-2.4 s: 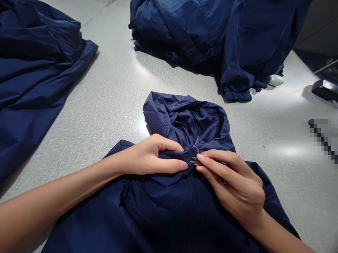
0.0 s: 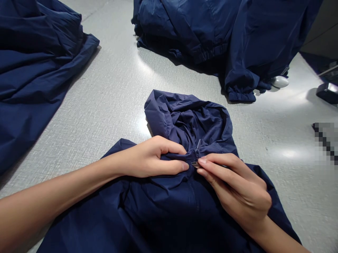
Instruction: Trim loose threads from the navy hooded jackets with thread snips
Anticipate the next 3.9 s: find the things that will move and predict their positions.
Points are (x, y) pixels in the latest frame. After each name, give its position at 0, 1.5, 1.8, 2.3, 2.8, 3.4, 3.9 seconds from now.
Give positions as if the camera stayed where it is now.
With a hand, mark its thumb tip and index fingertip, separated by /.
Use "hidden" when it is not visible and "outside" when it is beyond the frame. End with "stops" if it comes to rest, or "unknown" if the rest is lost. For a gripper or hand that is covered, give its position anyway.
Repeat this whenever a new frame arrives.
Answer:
light blue thread snips: (197, 165) (228, 179) (221, 180) (210, 180) stops
left hand: (190, 167)/(173, 172) (191, 169)/(194, 171) (188, 172)/(189, 174) (189, 176)/(187, 176) (188, 176)/(190, 177) stops
right hand: (204, 170)/(198, 163) (200, 166)/(198, 169) (197, 169)/(195, 170) (199, 175)/(195, 177) (198, 175)/(196, 179) (198, 175)/(198, 178) (196, 174)/(197, 176)

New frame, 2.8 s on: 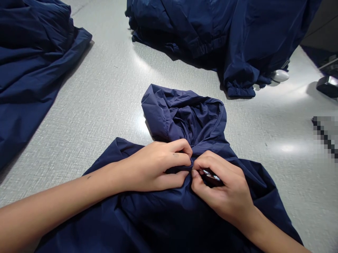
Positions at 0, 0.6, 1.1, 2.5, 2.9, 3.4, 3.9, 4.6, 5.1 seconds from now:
light blue thread snips: (211, 176) (210, 176) (210, 175) (207, 175) (209, 176) (224, 165) (227, 167) (228, 172) (217, 175)
left hand: (186, 175)/(189, 175) (186, 174)/(187, 175) (186, 175)/(188, 175) (187, 175)/(191, 175) (188, 175)/(192, 176) (182, 160)/(187, 167) (179, 158)/(190, 161) (189, 165)/(188, 166) (186, 168)/(185, 172)
right hand: (197, 173)/(195, 177) (197, 172)/(197, 176) (195, 172)/(196, 174) (195, 173)/(196, 177) (197, 174)/(198, 178) (208, 159)/(207, 168) (207, 159)/(203, 163) (201, 162)/(201, 165) (194, 168)/(196, 172)

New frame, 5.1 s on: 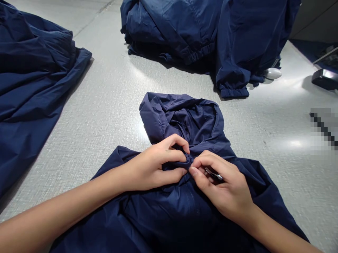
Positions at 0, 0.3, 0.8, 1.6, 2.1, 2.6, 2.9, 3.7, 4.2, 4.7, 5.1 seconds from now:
navy hooded jacket: (177, 204) (177, 204) (176, 205) (176, 205) (177, 205) (178, 204) (177, 206) (184, 210) (183, 210) (181, 214) outside
light blue thread snips: (213, 175) (209, 177) (211, 177) (211, 178) (214, 177) (227, 168) (213, 170) (222, 206) (229, 238) (272, 216) (229, 188)
left hand: (183, 170)/(182, 174) (183, 170)/(184, 173) (183, 172)/(181, 174) (185, 174)/(180, 176) (182, 171)/(184, 174) (189, 172)/(178, 171) (182, 173)/(175, 177) (166, 162)/(162, 184) (174, 161)/(164, 175) (177, 166)/(172, 171) (185, 179)/(187, 173)
right hand: (192, 170)/(194, 173) (195, 174)/(197, 177) (191, 172)/(195, 173) (196, 174)/(200, 179) (194, 172)/(195, 172) (204, 159)/(206, 164) (193, 167)/(190, 142) unknown

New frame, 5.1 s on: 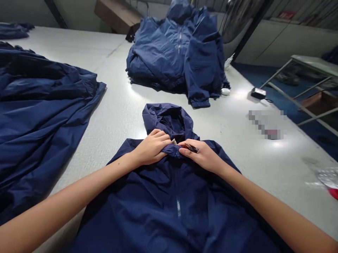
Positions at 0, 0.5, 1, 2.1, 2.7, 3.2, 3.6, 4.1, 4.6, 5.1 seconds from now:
navy hooded jacket: (177, 195) (179, 244) outside outside outside outside outside outside outside outside
light blue thread snips: (190, 148) (201, 176) (193, 177) (190, 194) (191, 194) (189, 193) (188, 192) stops
left hand: (170, 148)/(172, 148) (178, 184)/(173, 175) (180, 202)/(169, 198) (174, 196)/(168, 194) stops
right hand: (180, 149)/(179, 151) (184, 182)/(186, 178) (178, 181)/(180, 179) (181, 196)/(177, 184) (180, 196)/(177, 188) stops

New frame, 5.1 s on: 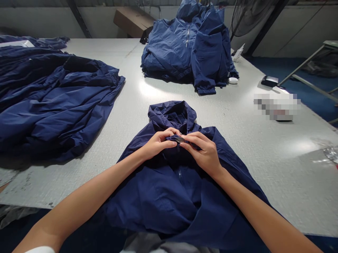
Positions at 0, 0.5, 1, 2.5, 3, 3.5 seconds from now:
navy hooded jacket: (180, 184) (180, 183) (180, 183) (179, 153) (187, 148) (184, 132)
light blue thread snips: (186, 141) (189, 137) (188, 139) (192, 129) (197, 119) (201, 109)
left hand: (178, 143)/(174, 145) (179, 143)/(177, 144) (180, 143)/(178, 144) (166, 123)/(168, 114) (162, 122)/(168, 109) (164, 110)/(165, 104)
right hand: (182, 144)/(180, 139) (187, 140)/(185, 135) (185, 142)/(182, 137) (192, 129)/(191, 122) (212, 111)/(205, 107) (206, 106)/(203, 106)

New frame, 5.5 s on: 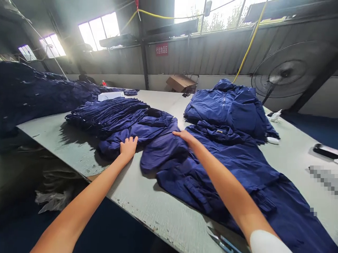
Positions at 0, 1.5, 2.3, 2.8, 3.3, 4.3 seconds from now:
navy hooded jacket: (151, 141) (239, 181) (238, 176) (242, 168) (245, 163) (244, 150)
left hand: (134, 145)/(138, 137) (183, 163)/(192, 162) (195, 151)/(191, 151) (197, 129)/(196, 129) (198, 120)/(194, 118) (214, 93)/(217, 85)
right hand: (173, 130)/(174, 130) (276, 171)/(277, 173) (294, 197)/(283, 194) (295, 161)/(289, 159) unknown

